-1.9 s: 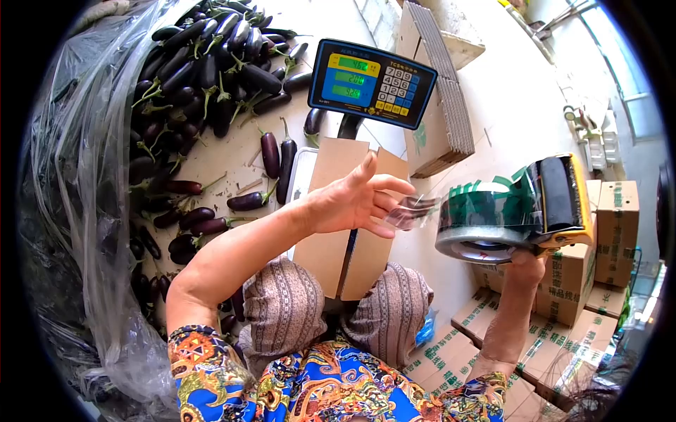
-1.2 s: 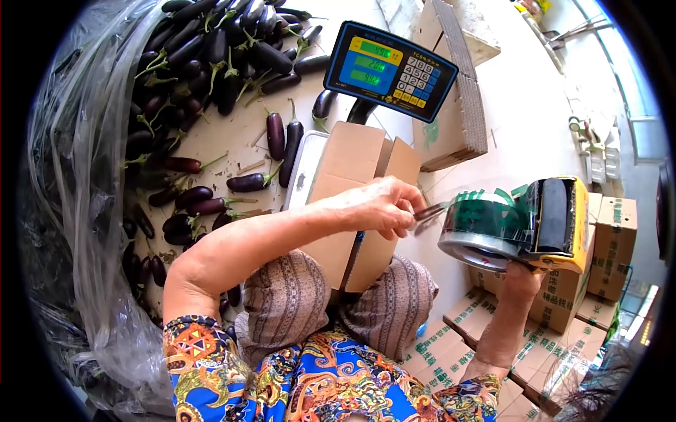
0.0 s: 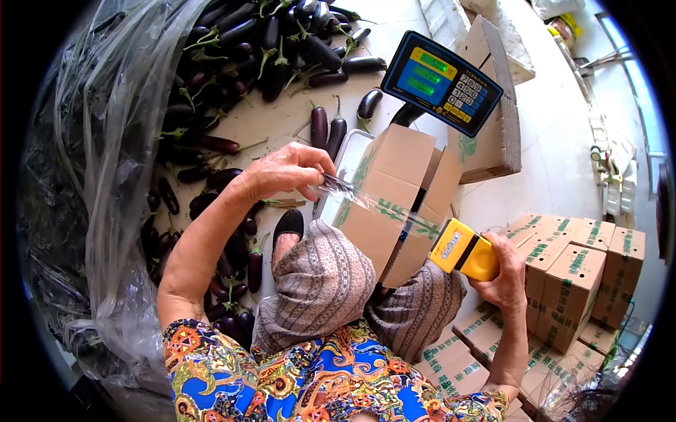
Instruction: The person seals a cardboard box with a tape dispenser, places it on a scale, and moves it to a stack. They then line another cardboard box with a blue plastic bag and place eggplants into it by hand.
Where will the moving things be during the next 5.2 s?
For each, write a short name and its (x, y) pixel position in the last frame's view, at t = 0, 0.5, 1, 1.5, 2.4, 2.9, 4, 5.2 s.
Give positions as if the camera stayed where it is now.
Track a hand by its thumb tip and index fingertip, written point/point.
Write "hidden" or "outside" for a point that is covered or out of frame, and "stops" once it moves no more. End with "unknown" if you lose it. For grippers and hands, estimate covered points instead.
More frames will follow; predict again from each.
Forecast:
yellow tape dispenser: (465, 251) (443, 253) (441, 262) (429, 256) (464, 248) (438, 223) (442, 208) (443, 219)
crumpled strip of clear printed tape: (375, 205) (370, 188) (367, 192) (357, 194) (384, 198) (357, 183) (356, 177) (361, 180)
left hand: (319, 181)/(331, 177) (323, 152)/(324, 141) (326, 150)/(326, 145) (306, 159)/(311, 154) (336, 174)/(335, 173) (310, 158)/(307, 166) (300, 158)/(303, 158) (312, 157)/(311, 161)
right hand: (468, 266)/(484, 233) (456, 270)/(469, 237) (449, 283)/(467, 246) (446, 272)/(456, 239) (470, 267)/(484, 235) (447, 246)/(461, 210) (436, 244)/(456, 194) (450, 245)/(462, 208)

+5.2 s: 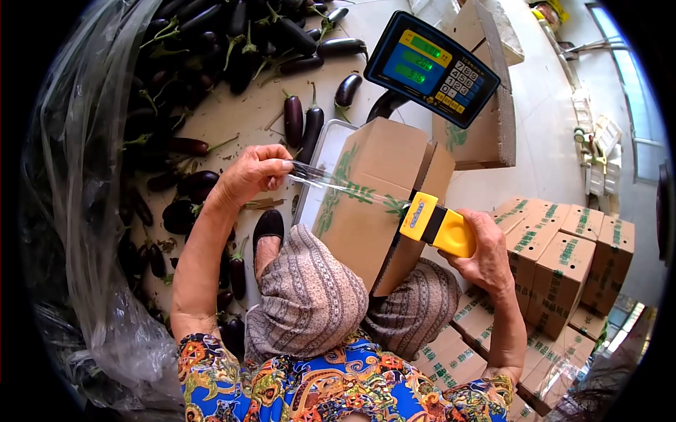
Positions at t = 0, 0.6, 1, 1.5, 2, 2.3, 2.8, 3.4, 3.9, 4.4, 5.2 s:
yellow tape dispenser: (438, 225) (434, 231) (428, 239) (431, 236) (432, 238) (447, 236) (429, 230) (420, 223) (395, 211) (399, 217) (413, 220)
crumpled strip of clear printed tape: (346, 187) (348, 191) (344, 190) (358, 197) (354, 195) (339, 198) (338, 195) (358, 198) (334, 188) (321, 192) (338, 196)
left hand: (289, 163)/(288, 167) (299, 158)/(300, 159) (293, 175)/(300, 136) (336, 183)/(336, 169) (324, 179)/(326, 174) (293, 163)/(292, 169) (305, 163)/(301, 170) (337, 178)/(335, 180) (307, 178)/(312, 155) (301, 180)/(307, 166) (312, 177)/(304, 180)
right hand: (446, 251)/(459, 213) (439, 252)/(453, 216) (436, 260)/(448, 221) (438, 257)/(450, 217) (441, 259)/(452, 219) (442, 263)/(461, 219) (438, 253)/(450, 213) (427, 253)/(441, 199) (392, 216)/(395, 172) (375, 218)/(375, 144) (430, 251)/(439, 204)

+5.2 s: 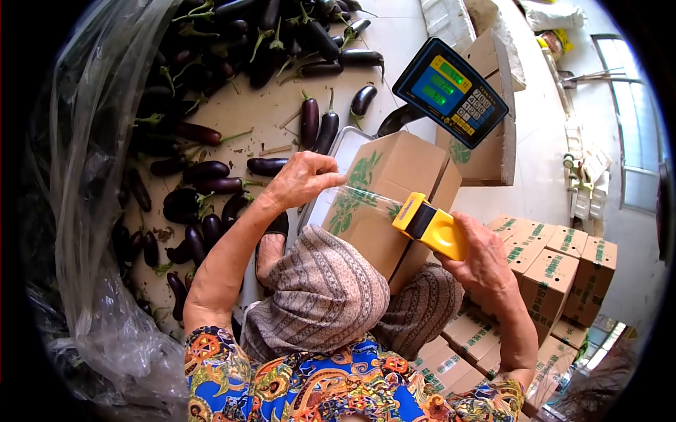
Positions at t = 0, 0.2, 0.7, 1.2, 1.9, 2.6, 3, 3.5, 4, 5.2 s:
yellow tape dispenser: (429, 226) (423, 224) (402, 199) (431, 208) (445, 212) (457, 215) stops
crumpled strip of clear printed tape: (365, 198) (367, 200) (349, 204) (325, 208) (445, 265) (467, 285) (453, 314) (474, 298) (464, 307) hidden
left hand: (343, 178)/(332, 180) (347, 182)/(334, 186) (515, 263)/(511, 261) (309, 201)/(321, 201) (431, 264)/(444, 250) (443, 309)/(469, 277) (421, 335)/(448, 311) (471, 300)/(491, 289) (461, 312)/(465, 298) (529, 268)/(531, 176)
right hand: (444, 254)/(455, 213) (438, 255)/(450, 217) (431, 238)/(442, 210) (449, 220)/(457, 187) (474, 250)/(484, 210) (478, 281)/(483, 271) (469, 304)/(470, 301) (476, 291)/(471, 283) (471, 304)/(469, 300) (504, 317)/(458, 250)

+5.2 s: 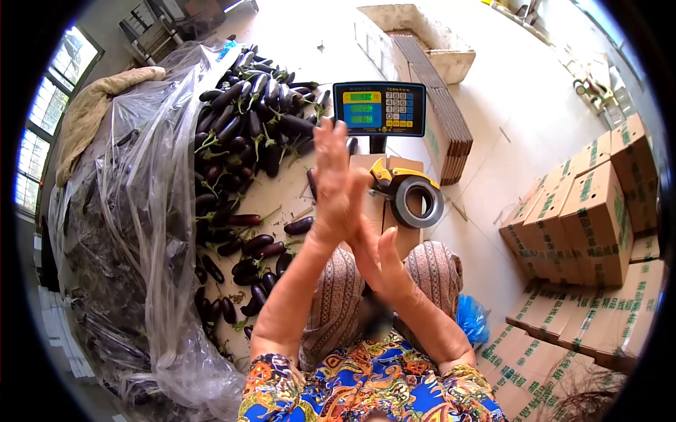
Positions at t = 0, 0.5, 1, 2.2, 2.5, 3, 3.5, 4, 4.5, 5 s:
yellow tape dispenser: (408, 193) (408, 193) (408, 193) (408, 193) (408, 193) (408, 193) (403, 192) (395, 200) (405, 202) (406, 207)
left hand: (365, 174)/(341, 125) (384, 222)/(381, 158) (394, 230)/(406, 213) (408, 247)/(428, 239) (482, 118)/(522, 94) (353, 94)/(357, 92) (348, 174)/(359, 201) (355, 177)/(372, 206) (357, 182)/(372, 196) (372, 191)/(375, 197)
right hand: (399, 228)/(343, 199) (421, 183)/(376, 172) (438, 188)/(389, 178) (436, 196)/(403, 192) (415, 201)/(387, 201) (447, 179)/(447, 168) (420, 194)/(422, 176) (417, 212)/(414, 180) (415, 219)/(421, 186) (415, 222)/(422, 192)

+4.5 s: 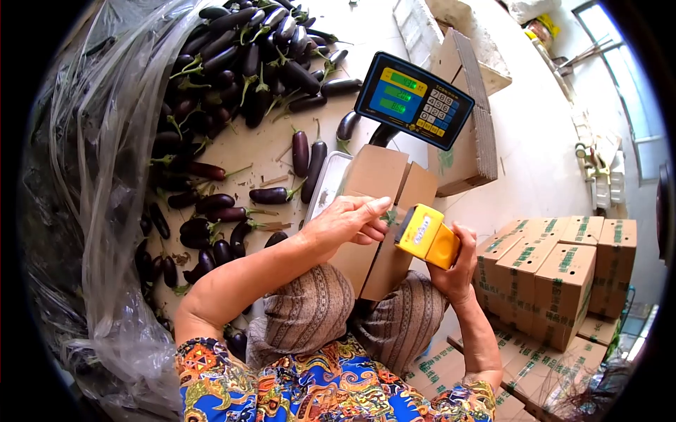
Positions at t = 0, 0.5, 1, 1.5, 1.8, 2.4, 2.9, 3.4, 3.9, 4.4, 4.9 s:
yellow tape dispenser: (428, 236) (426, 240) (423, 237) (417, 230) (416, 227) (393, 218) (387, 216) (390, 218) (396, 219) (404, 220) (402, 225)
left hand: (385, 198)/(390, 214) (391, 208)/(391, 214) (390, 209)/(385, 210) (381, 198)/(379, 197) (316, 172)/(317, 176) (298, 176)/(298, 181) (316, 189)/(317, 193) (333, 200)/(332, 196) (402, 176)/(406, 147) (400, 183)/(406, 158) (407, 184)/(400, 161)
right hand: (424, 251)/(451, 226) (423, 254)/(448, 230) (417, 255)/(445, 228) (416, 251)/(439, 220) (419, 254)/(439, 217) (410, 245)/(422, 206) (411, 242)/(416, 205) (409, 241)/(416, 207) (419, 237)/(424, 209) (425, 234)/(426, 210) (424, 245)/(426, 213)

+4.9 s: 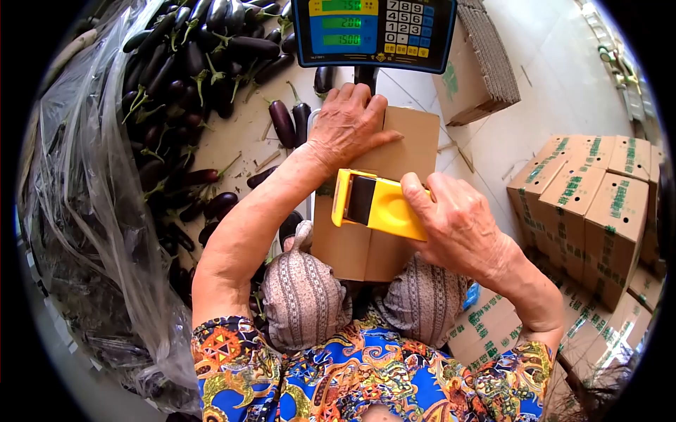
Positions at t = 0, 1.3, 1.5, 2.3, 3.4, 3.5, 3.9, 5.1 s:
yellow tape dispenser: (380, 206) (449, 202) (444, 201) (461, 222) (430, 219) (431, 217) (426, 207) (451, 227)
cardboard box with green print: (376, 193) (376, 188) (373, 188) (390, 198) (343, 178) (343, 178) (344, 178) (378, 191)
left hand: (394, 134)/(375, 106) (445, 191)/(459, 150) (427, 183)/(439, 139) (338, 148)/(361, 147) (294, 131)/(296, 119) (294, 132)/(296, 121) (306, 136)/(285, 106) (318, 141)/(345, 147)
right hand: (422, 220)/(412, 180) (447, 209)/(458, 188) (445, 210)/(457, 191) (460, 233)/(475, 209) (439, 240)/(458, 214) (441, 238)/(460, 213) (433, 220)/(444, 200) (456, 234)/(467, 213)

